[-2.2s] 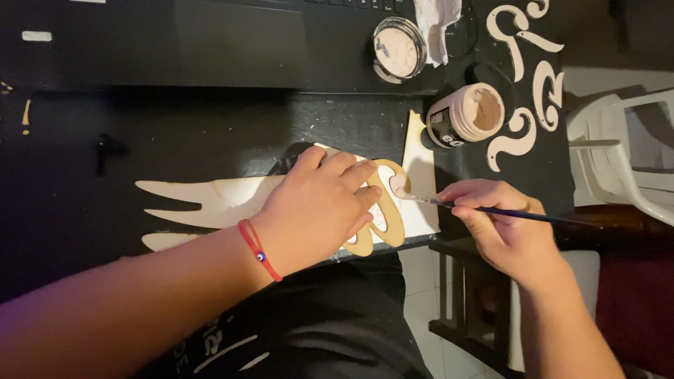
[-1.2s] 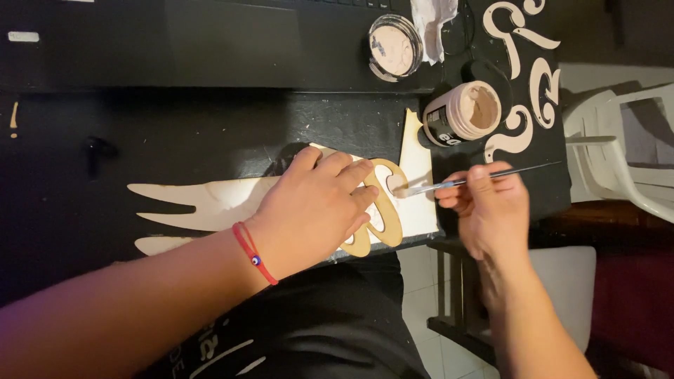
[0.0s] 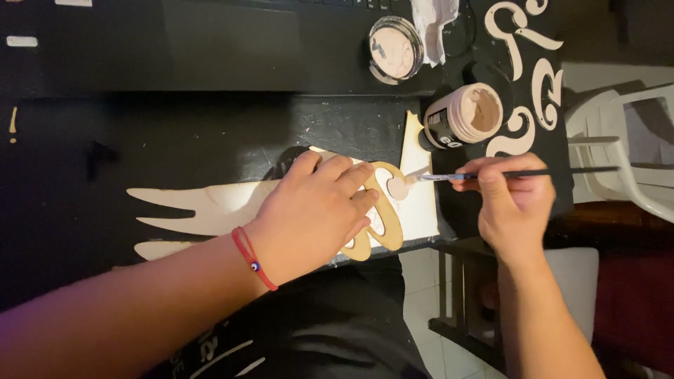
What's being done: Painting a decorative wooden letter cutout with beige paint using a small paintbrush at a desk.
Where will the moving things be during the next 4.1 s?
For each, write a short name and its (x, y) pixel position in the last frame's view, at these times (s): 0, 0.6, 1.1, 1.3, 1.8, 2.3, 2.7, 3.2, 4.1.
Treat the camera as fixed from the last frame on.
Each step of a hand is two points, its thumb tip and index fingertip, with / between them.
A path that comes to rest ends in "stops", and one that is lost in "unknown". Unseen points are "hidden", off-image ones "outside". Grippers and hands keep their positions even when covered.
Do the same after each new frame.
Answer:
small black-handled paintbrush: (511, 174) (518, 164) (521, 161) (501, 159) (511, 164) (569, 158) (599, 119) (561, 120) (550, 185)
left hand: (366, 221)/(370, 193) (366, 221)/(370, 193) (366, 222)/(370, 194) (366, 222)/(370, 194) (366, 221)/(369, 196) (363, 225)/(369, 196) (365, 224)/(364, 197) (372, 231)/(356, 215) (369, 230)/(353, 213)
right hand: (489, 164)/(491, 173) (474, 164)/(480, 167) (476, 160)/(482, 164) (468, 159)/(470, 172) (471, 165)/(473, 177) (542, 146)/(553, 155) (560, 108)/(564, 110) (522, 102)/(519, 112) (524, 170)/(526, 177)

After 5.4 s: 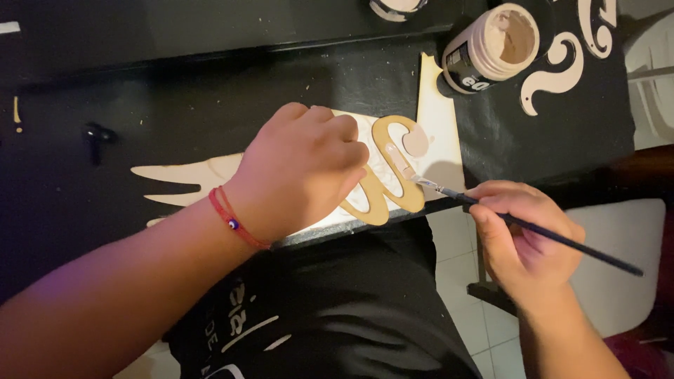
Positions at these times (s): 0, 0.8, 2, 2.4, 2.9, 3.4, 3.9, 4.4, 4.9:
small black-handled paintbrush: (518, 221) (550, 208) (520, 151) (589, 164) (550, 175) (520, 145) (517, 138) (516, 134) (514, 140)
large cursive wooden letter cutout: (373, 177) (371, 173) (369, 175) (368, 180) (362, 195) stops
left hand: (358, 162)/(333, 176) (357, 158)/(334, 179) (361, 166)/(341, 167) (370, 192)/(351, 174) (354, 187)/(327, 188) (353, 191)/(323, 191) stops
right hand: (475, 207)/(481, 209) (530, 206)/(541, 206) (481, 151)/(492, 150) (597, 155)/(601, 161) (514, 167)/(521, 168) (466, 145)/(474, 148) (466, 139)/(475, 142) (462, 134)/(462, 145) (456, 142)/(471, 138)

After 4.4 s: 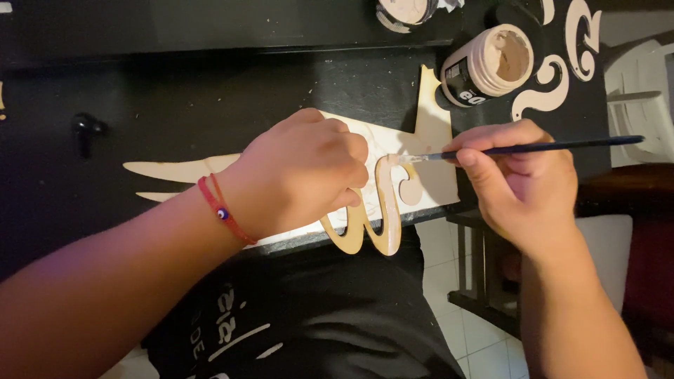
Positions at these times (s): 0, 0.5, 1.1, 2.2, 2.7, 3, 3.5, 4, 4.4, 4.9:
small black-handled paintbrush: (516, 148) (515, 155) (527, 151) (533, 134) (532, 171) (542, 187) (545, 188) (557, 196) (527, 220) (519, 229)
right hand: (464, 146)/(463, 156) (459, 154)/(474, 151) (473, 149)/(475, 156) (479, 140)/(488, 146) (478, 163)/(490, 164) (494, 182)/(503, 181) (499, 183)/(508, 184) (521, 188)/(530, 186) (498, 209)/(508, 209) (517, 226)/(518, 225)

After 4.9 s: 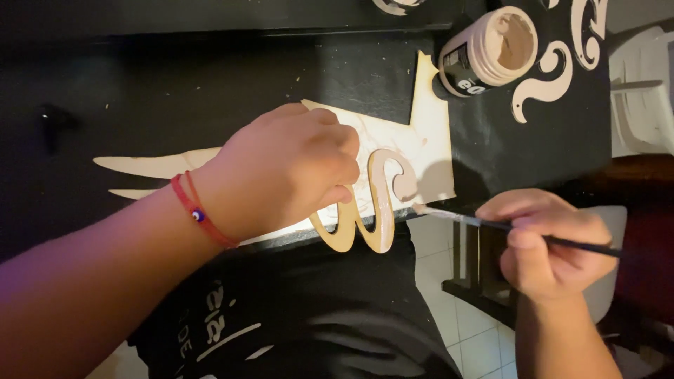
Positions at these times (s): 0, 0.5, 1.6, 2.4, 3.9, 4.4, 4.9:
small black-handled paintbrush: (516, 230) (537, 141) (496, 202) (509, 204) (491, 197) (494, 126) (476, 213)
left hand: (346, 194)/(316, 191) (342, 191)/(309, 193) (338, 189)/(305, 186) (339, 190)/(307, 187) (339, 189)/(309, 189) (331, 182)/(300, 191) (331, 183)/(305, 191)
right hand: (513, 227)/(515, 225) (494, 138)/(500, 138) (454, 191)/(468, 187) (481, 197)/(490, 195) (455, 189)/(466, 190) (434, 129)/(438, 140) (447, 212)/(460, 206)

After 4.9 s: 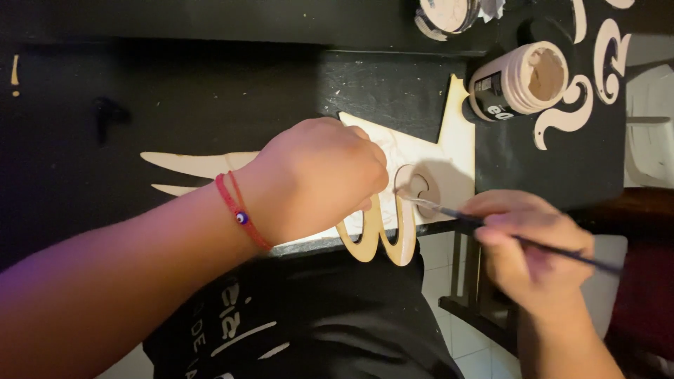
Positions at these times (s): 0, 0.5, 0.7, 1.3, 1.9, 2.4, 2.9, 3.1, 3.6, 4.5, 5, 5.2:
small black-handled paintbrush: (508, 235) (569, 160) (535, 158) (570, 164) (541, 161) (521, 217) (529, 244) (516, 263) (537, 241) (528, 244) (536, 246) (544, 249)
right hand: (479, 232)/(491, 226) (520, 162)/(527, 159) (496, 160)/(505, 159) (520, 167)/(528, 163) (494, 166)/(501, 162) (483, 211)/(501, 205) (501, 234)/(517, 232) (476, 254)/(491, 250) (491, 228)/(507, 227) (471, 241)/(483, 234) (483, 239)/(497, 234) (506, 249)/(517, 239)

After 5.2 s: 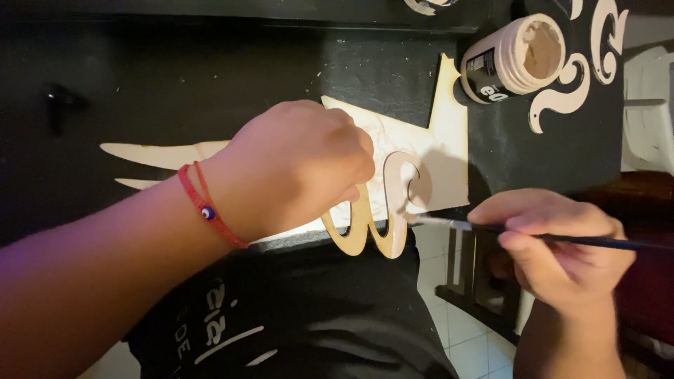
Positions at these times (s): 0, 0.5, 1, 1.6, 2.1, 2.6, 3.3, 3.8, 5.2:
small black-handled paintbrush: (542, 237) (542, 242) (555, 223) (551, 207) (555, 212) (548, 199) (540, 214) (574, 243) (538, 211)
large cursive wooden letter cutout: (361, 201) (362, 201) (363, 201) (363, 200) (360, 201) (362, 201) (362, 202) (354, 191) (361, 171)
left hand: (344, 186)/(315, 186) (343, 184)/(316, 187) (344, 183)/(315, 186) (344, 185)/(315, 185) (348, 188)/(318, 185) (348, 190)/(321, 186) (344, 186)/(319, 186) (339, 180)/(350, 171) (325, 138)/(317, 162)
right hand: (503, 237)/(514, 227) (498, 238)/(506, 230) (505, 217)/(515, 212) (511, 202)/(523, 200) (511, 210)/(521, 205) (497, 187)/(508, 189) (469, 212)/(481, 205) (618, 262)/(621, 251) (481, 203)/(479, 201)

